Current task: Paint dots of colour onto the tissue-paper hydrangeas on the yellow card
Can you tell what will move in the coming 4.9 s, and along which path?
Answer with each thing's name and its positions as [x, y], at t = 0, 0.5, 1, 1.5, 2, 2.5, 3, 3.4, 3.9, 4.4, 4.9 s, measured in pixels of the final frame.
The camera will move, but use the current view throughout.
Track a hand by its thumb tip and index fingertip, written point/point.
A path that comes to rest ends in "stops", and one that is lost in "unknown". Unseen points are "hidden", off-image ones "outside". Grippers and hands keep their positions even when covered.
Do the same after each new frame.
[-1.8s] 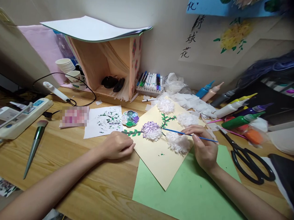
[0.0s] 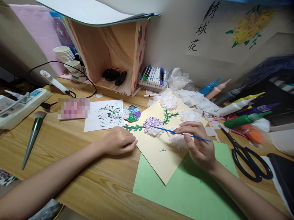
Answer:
thin blue paintbrush: [181, 134] [181, 136] [180, 138] [177, 137] [178, 138] [155, 114] [168, 113] [186, 137] [183, 141] stops
right hand: [185, 135]/[177, 134] [184, 138]/[177, 137] [182, 141]/[175, 139] [180, 139]/[172, 138] [180, 140]/[172, 138] [156, 115]/[151, 116] [171, 116]/[162, 115] [194, 137]/[185, 138] [187, 142]/[179, 141] stops

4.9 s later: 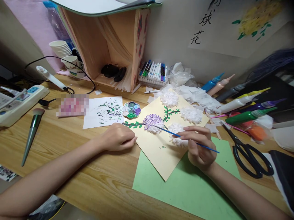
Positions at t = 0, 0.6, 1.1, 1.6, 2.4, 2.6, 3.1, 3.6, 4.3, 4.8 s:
thin blue paintbrush: [185, 138] [188, 137] [187, 138] [193, 139] [161, 119] [155, 114] [192, 133] [188, 133] [190, 134] [176, 117]
right hand: [188, 139]/[181, 139] [195, 136]/[185, 138] [192, 139]/[183, 140] [198, 139]/[188, 140] [166, 123]/[157, 120] [158, 117]/[152, 116] [197, 134]/[191, 133] [195, 135]/[189, 134] [197, 135]/[190, 135] [181, 122]/[174, 119]

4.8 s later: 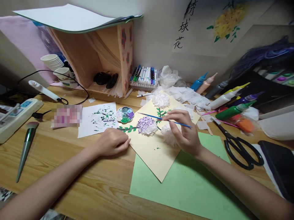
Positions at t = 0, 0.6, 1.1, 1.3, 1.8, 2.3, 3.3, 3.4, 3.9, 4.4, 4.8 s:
thin blue paintbrush: [164, 119] [146, 114] [187, 131] [183, 135] [181, 136] [179, 136] [184, 132] [173, 123] [147, 113] [181, 120] [180, 130]
right hand: [170, 123]/[162, 121] [148, 115]/[142, 116] [191, 131]/[185, 132] [190, 137]/[182, 139] [186, 138]/[178, 138] [184, 137]/[177, 138] [189, 134]/[181, 133] [180, 125]/[172, 122] [148, 112]/[143, 114] [189, 120]/[183, 121] [186, 130]/[181, 130]

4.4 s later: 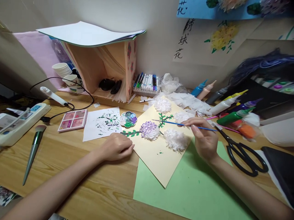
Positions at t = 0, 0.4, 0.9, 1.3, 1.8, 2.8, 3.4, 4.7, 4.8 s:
thin blue paintbrush: [184, 125] [183, 135] [185, 135] [186, 135] [182, 133] [149, 116] [158, 115] [191, 132] [190, 133]
right hand: [192, 126]/[186, 126] [189, 135]/[184, 135] [192, 135]/[187, 136] [192, 136]/[187, 137] [190, 133]/[184, 134] [152, 117]/[146, 118] [161, 116]/[154, 116] [199, 132]/[191, 133] [199, 133]/[191, 134]

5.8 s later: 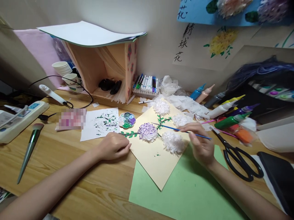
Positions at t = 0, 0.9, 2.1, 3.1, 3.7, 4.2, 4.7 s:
thin blue paintbrush: [181, 131] [176, 120] [186, 132] [186, 131] [146, 120] [168, 135] [164, 141]
right hand: [188, 133]/[180, 132] [186, 122]/[174, 121] [194, 132]/[187, 133] [192, 131]/[184, 130] [150, 120]/[145, 122] [174, 136]/[167, 138] [168, 143]/[160, 144]

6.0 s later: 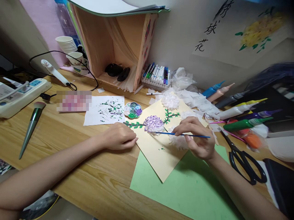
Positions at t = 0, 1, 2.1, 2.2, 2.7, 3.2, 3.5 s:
thin blue paintbrush: [180, 134] [186, 133] [159, 116] [159, 115] [186, 125] [185, 135] [185, 138]
right hand: [186, 136]/[178, 137] [190, 133]/[181, 134] [165, 120]/[158, 117] [164, 119]/[157, 117] [191, 124]/[182, 126] [191, 135]/[181, 138] [190, 138]/[182, 141]

